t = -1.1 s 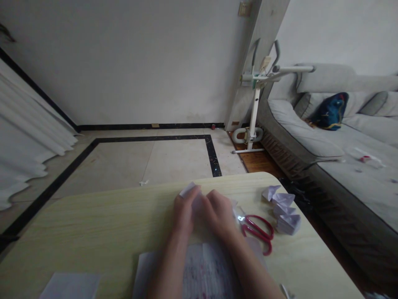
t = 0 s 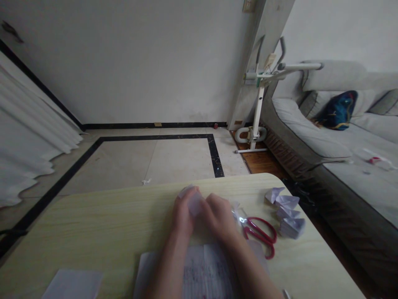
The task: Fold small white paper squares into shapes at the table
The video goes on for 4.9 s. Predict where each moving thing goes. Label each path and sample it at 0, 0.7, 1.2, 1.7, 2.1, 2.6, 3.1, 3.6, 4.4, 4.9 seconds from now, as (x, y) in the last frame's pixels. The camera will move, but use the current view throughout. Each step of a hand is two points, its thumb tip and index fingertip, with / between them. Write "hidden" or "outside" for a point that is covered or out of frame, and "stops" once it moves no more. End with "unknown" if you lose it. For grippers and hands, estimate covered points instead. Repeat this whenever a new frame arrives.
small folded white paper square: (193, 199) (193, 201) (197, 203) (197, 195) (194, 195) (195, 196) (198, 196) (201, 197) (204, 201) (204, 202)
left hand: (196, 188)/(195, 193) (184, 184)/(185, 187) (195, 187)/(193, 187) (203, 188)/(205, 188) (196, 185)/(196, 186) (198, 186)/(200, 186) (199, 186)/(200, 186) (207, 192)/(207, 189) (211, 195)/(210, 197) (211, 194)/(209, 195)
right hand: (203, 201)/(208, 214) (205, 202)/(209, 214) (208, 200)/(206, 205) (209, 197)/(205, 201) (209, 202)/(209, 209) (209, 198)/(207, 202) (212, 200)/(210, 207) (213, 201)/(211, 209) (215, 202)/(215, 210) (215, 201)/(217, 211)

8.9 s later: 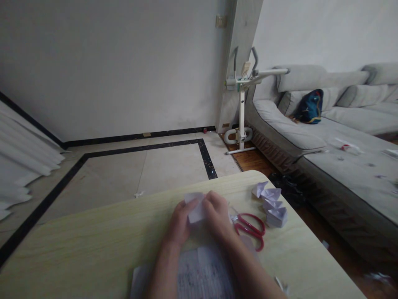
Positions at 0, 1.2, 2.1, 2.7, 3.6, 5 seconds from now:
right hand: (205, 201)/(206, 208) (204, 198)/(205, 206) (205, 199)/(203, 199) stops

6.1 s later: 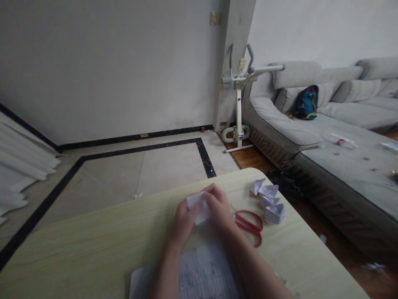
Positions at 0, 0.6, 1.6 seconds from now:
small folded white paper square: (200, 208) (200, 209) (192, 200)
left hand: (202, 203)/(203, 196) (201, 204)/(201, 196) (196, 195)/(196, 194)
right hand: (204, 194)/(205, 197) (206, 194)/(206, 198) (201, 199)/(198, 193)

